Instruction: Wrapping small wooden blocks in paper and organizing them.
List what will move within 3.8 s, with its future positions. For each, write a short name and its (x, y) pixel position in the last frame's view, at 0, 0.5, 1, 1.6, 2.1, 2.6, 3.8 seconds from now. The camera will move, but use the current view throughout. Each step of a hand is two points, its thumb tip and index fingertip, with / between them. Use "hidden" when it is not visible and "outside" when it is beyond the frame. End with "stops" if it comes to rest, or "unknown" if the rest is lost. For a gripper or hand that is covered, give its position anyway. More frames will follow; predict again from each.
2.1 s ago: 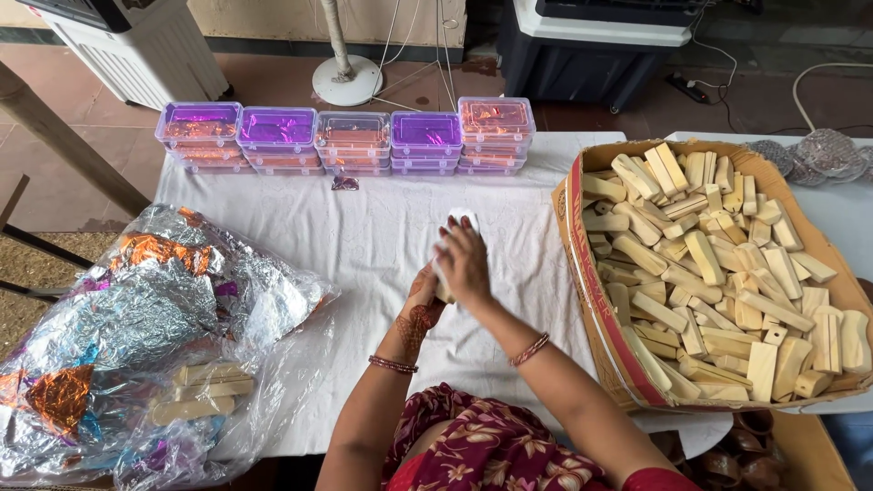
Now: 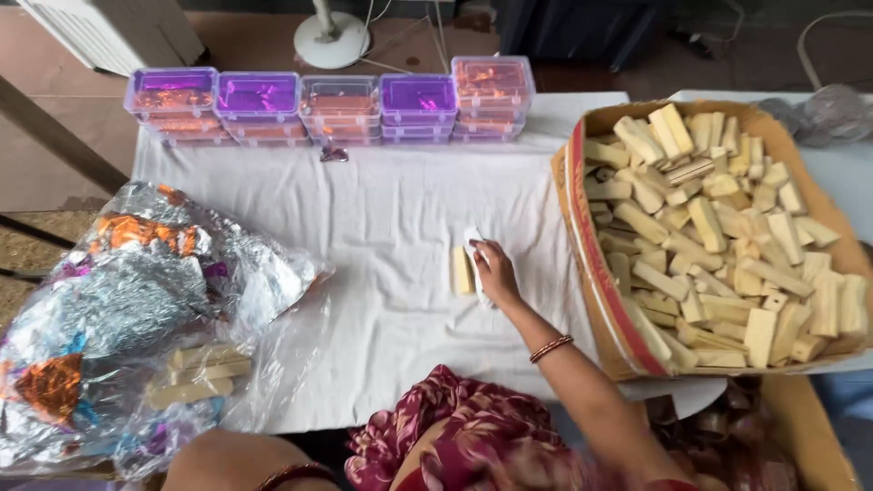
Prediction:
white cloth: (475, 254) (481, 259) (470, 265) (478, 260) (492, 260) (489, 270) (471, 246)
pair of small wooden blocks: (462, 270) (462, 270) (462, 270) (479, 264) (494, 265) (481, 257) (460, 263)
right hand: (476, 253)/(473, 242) (481, 254)/(478, 244) (473, 261)/(469, 252) (459, 280)/(481, 247) (486, 288)/(492, 250) (480, 276)/(487, 244) (460, 230)/(462, 218)

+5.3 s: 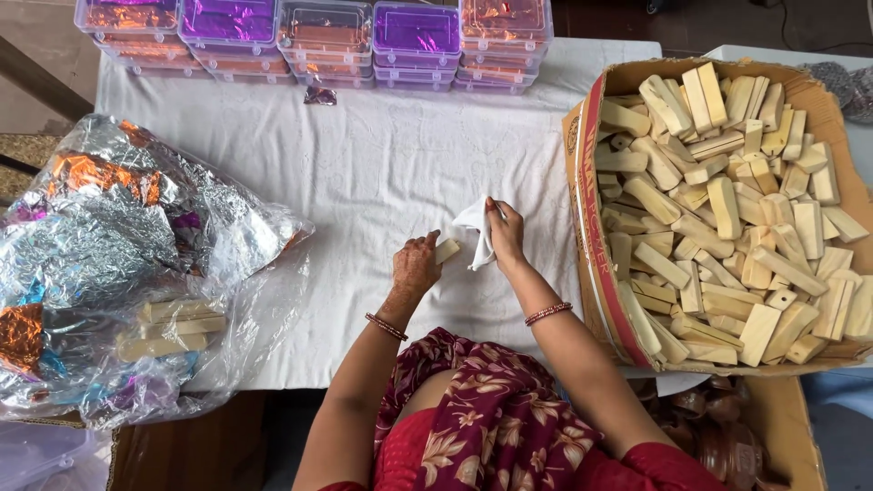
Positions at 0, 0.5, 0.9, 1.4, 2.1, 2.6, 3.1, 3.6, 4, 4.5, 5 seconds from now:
white cloth: (476, 226) (450, 240) (454, 173) (461, 164) (457, 246) (454, 237) (456, 210) (485, 209) (429, 216) (432, 207) (435, 209)
pair of small wooden blocks: (445, 251) (430, 221) (435, 238) (449, 238) (423, 213) (420, 209) (440, 223) (447, 230) (424, 236) (416, 235) (457, 223)
left hand: (441, 260)/(435, 230) (408, 208)/(433, 207) (419, 214)/(440, 212) (429, 208)/(449, 206) (397, 205)/(418, 194) (397, 198)/(407, 184) (431, 207)/(441, 192) (448, 242)/(440, 212) (431, 252)/(403, 205) (424, 255)/(392, 205) (444, 251)/(421, 204)
right hand: (485, 199)/(479, 205) (448, 223)/(446, 202) (415, 218)/(427, 167) (425, 184)/(452, 147) (461, 206)/(455, 205) (442, 214)/(443, 199) (430, 188)/(457, 145) (469, 252)/(464, 220) (443, 227)/(426, 207) (439, 225)/(428, 207) (445, 225)/(445, 209)

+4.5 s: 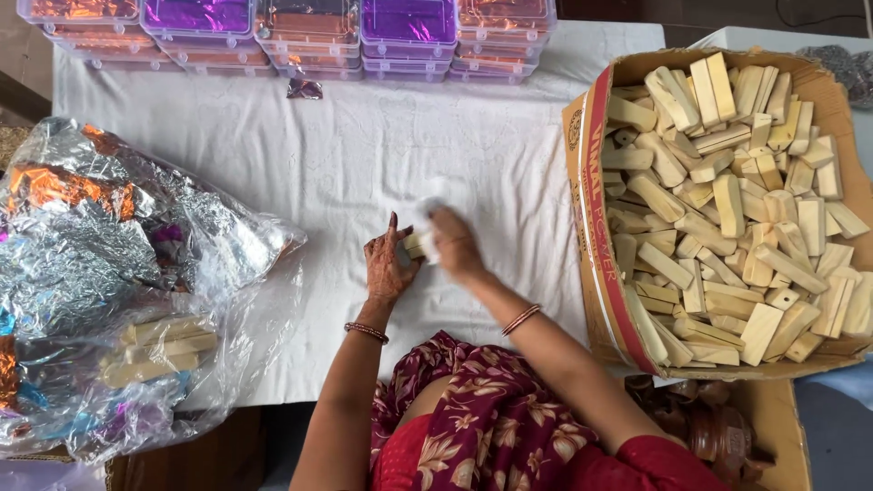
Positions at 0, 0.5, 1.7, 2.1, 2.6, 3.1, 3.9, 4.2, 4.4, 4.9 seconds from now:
white cloth: (431, 218) (434, 220) (483, 194) (470, 189) (468, 190) (472, 189) (473, 201) (492, 190) (472, 197) (455, 216)
pair of small wooden blocks: (415, 245) (456, 232) (454, 232) (445, 239) (445, 239) (450, 235) (454, 232) (469, 227) (458, 221) (430, 207)
left hand: (423, 266)/(389, 216) (443, 260)/(419, 213) (451, 262)/(415, 212) (449, 265)/(415, 214) (451, 263)/(413, 213) (451, 262)/(422, 212) (450, 228)/(453, 214) (451, 225)/(469, 212) (441, 223)/(456, 213) (434, 211)/(439, 205)
right hand: (439, 237)/(427, 218) (444, 236)/(444, 219) (462, 218)/(470, 196) (450, 226)/(455, 206) (446, 229)/(455, 203) (455, 228)/(459, 200) (472, 228)/(475, 204) (498, 187)/(485, 189) (457, 229)/(468, 204) (450, 245)/(451, 220)

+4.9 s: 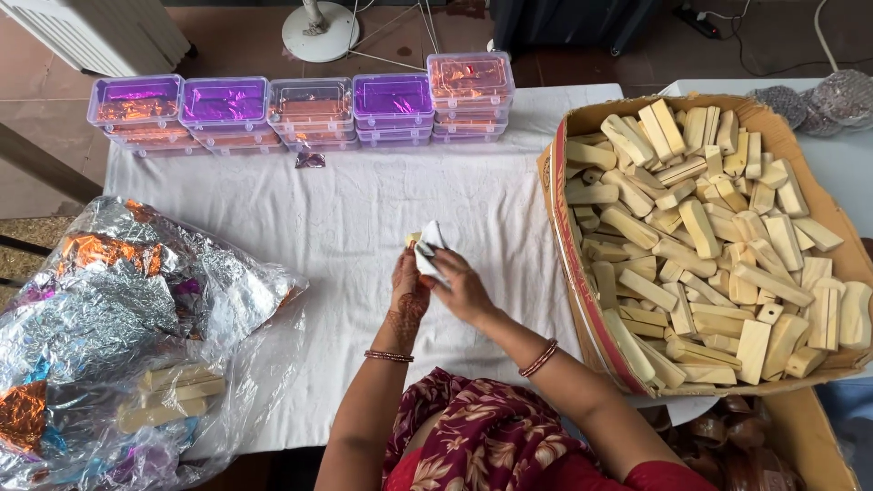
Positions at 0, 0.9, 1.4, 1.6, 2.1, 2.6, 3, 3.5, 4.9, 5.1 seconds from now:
white cloth: (430, 247) (451, 249) (449, 219) (419, 244) (431, 284) (443, 256) (460, 244) (443, 257) (416, 282) (442, 267)
pair of small wooden blocks: (415, 245) (437, 271) (440, 270) (412, 243) (407, 249) (411, 253) (427, 261) (420, 278) (426, 267) (449, 249)
left hand: (417, 248)/(423, 243) (424, 257)/(438, 251) (426, 259)/(438, 249) (408, 252)/(421, 243) (410, 245)/(396, 227) (397, 255)/(395, 249) (428, 274)/(416, 259) (423, 302)/(394, 254) stops
right hand: (427, 272)/(428, 251) (443, 232)/(431, 234) (442, 219)/(446, 215) (411, 276)/(418, 238) (429, 269)/(426, 265) (428, 270)/(442, 248) (455, 249)/(457, 234) (437, 271)/(431, 251) (423, 287)/(414, 286) (448, 272)/(437, 264)

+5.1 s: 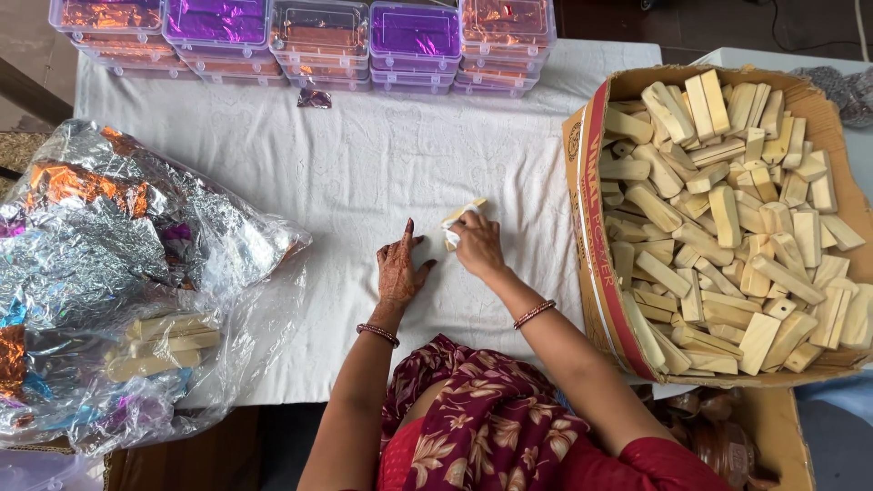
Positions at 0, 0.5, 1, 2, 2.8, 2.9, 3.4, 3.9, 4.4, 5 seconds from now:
white cloth: (454, 235) (496, 218) (461, 221) (443, 226) (449, 249) (435, 240) (474, 241) (492, 232) (469, 244) (481, 228)
pair of small wooden blocks: (464, 217) (470, 220) (444, 238) (430, 247) (431, 250) (448, 233) (452, 244) (473, 251) (472, 256) (470, 262)
left hand: (436, 266)/(407, 219) (468, 249)/(456, 221) (445, 257)/(435, 242) (439, 265)/(422, 243) (440, 269)/(422, 239) (437, 267)/(423, 243) (447, 265)/(444, 231) (450, 246)/(468, 239) (437, 239)/(449, 231) (455, 250)/(469, 236)
right hand: (461, 241)/(449, 231) (501, 229)/(492, 217) (475, 232)/(466, 220) (444, 243)/(437, 241) (453, 236)/(455, 240) (437, 251)/(436, 251) (482, 241)/(477, 232) (484, 221)/(487, 209) (458, 260)/(455, 248) (493, 212)/(487, 213)

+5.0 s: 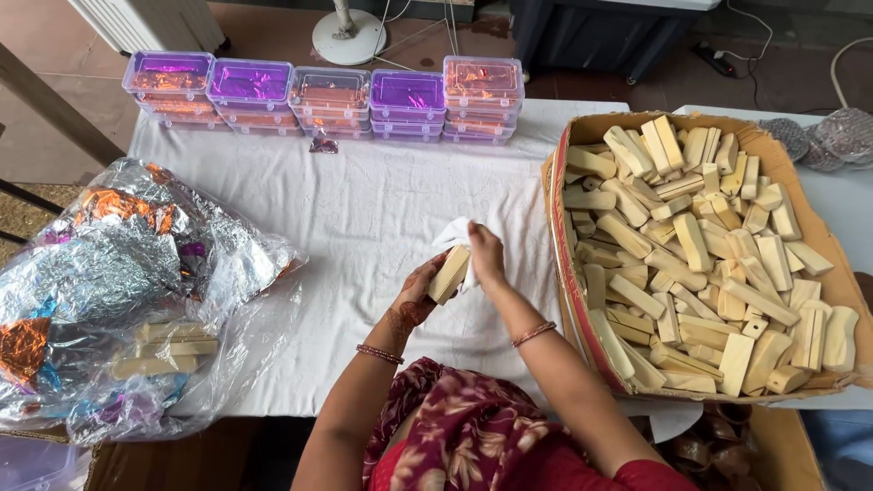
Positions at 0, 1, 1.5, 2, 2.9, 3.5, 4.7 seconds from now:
white cloth: (458, 243) (429, 232) (465, 262) (442, 230) (445, 214) (451, 242) (452, 226)
pair of small wooden blocks: (449, 274) (443, 274) (441, 274) (430, 254) (434, 264) stops
left hand: (434, 261)/(449, 252) (414, 247)/(428, 243) (427, 258)/(440, 248) (417, 238)/(433, 232) (425, 247)/(441, 240) (429, 249)/(444, 246) (433, 250)/(442, 240)
right hand: (467, 226)/(465, 231) (428, 256)/(422, 241) (450, 246)/(441, 241) (431, 201)/(435, 200) (423, 250)/(421, 228) (441, 225)/(447, 217) (449, 211)/(450, 203)

